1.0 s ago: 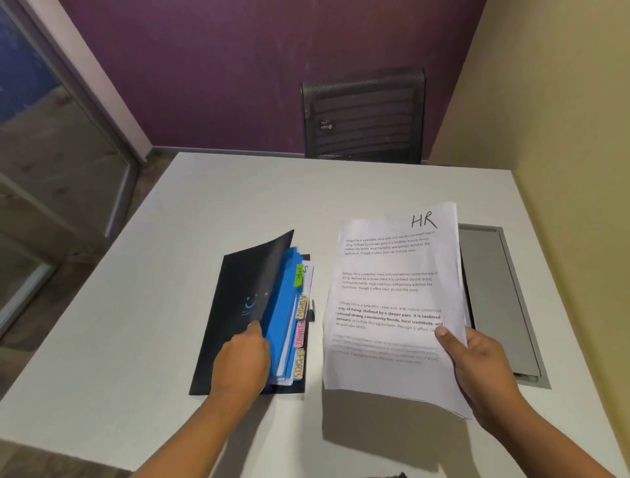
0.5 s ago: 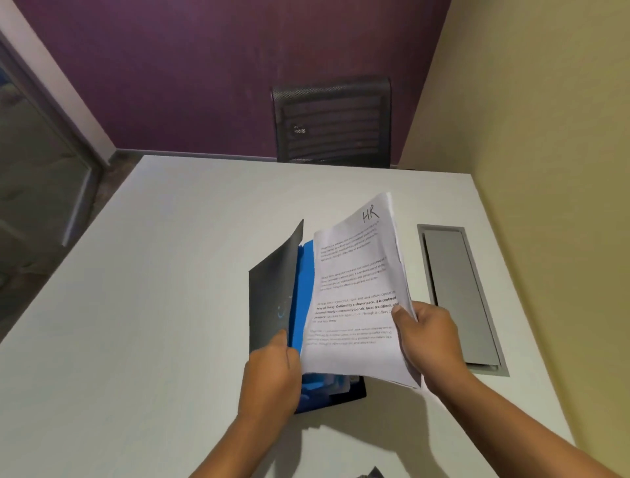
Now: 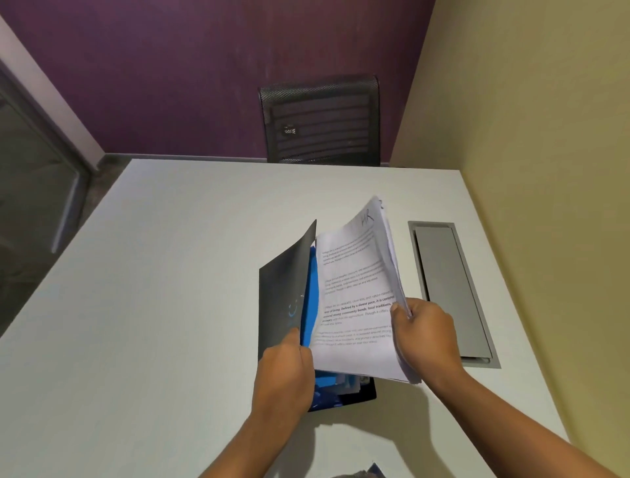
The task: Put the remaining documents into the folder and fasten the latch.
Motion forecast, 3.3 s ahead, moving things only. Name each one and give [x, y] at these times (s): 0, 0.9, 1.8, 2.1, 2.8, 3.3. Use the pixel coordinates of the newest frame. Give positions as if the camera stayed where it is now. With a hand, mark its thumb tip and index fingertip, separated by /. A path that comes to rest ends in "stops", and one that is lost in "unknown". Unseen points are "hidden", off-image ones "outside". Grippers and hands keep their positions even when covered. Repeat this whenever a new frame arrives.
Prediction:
stack of white printed documents marked HR: [356, 296] [348, 307] [347, 277] hidden hidden hidden
black expanding folder with blue dividers: [293, 315] [327, 314] [346, 285] [354, 293] [339, 323] [339, 320]
left hand: [307, 338]/[307, 336] [334, 334]/[330, 319] [353, 308]/[346, 288] [351, 311]/[331, 289] [341, 366]/[322, 315] [343, 368]/[323, 314]
right hand: [396, 302]/[393, 326] [370, 301]/[374, 300] [392, 253]/[383, 255] [405, 257]/[396, 259] [402, 325]/[394, 321] [373, 311]/[390, 318]

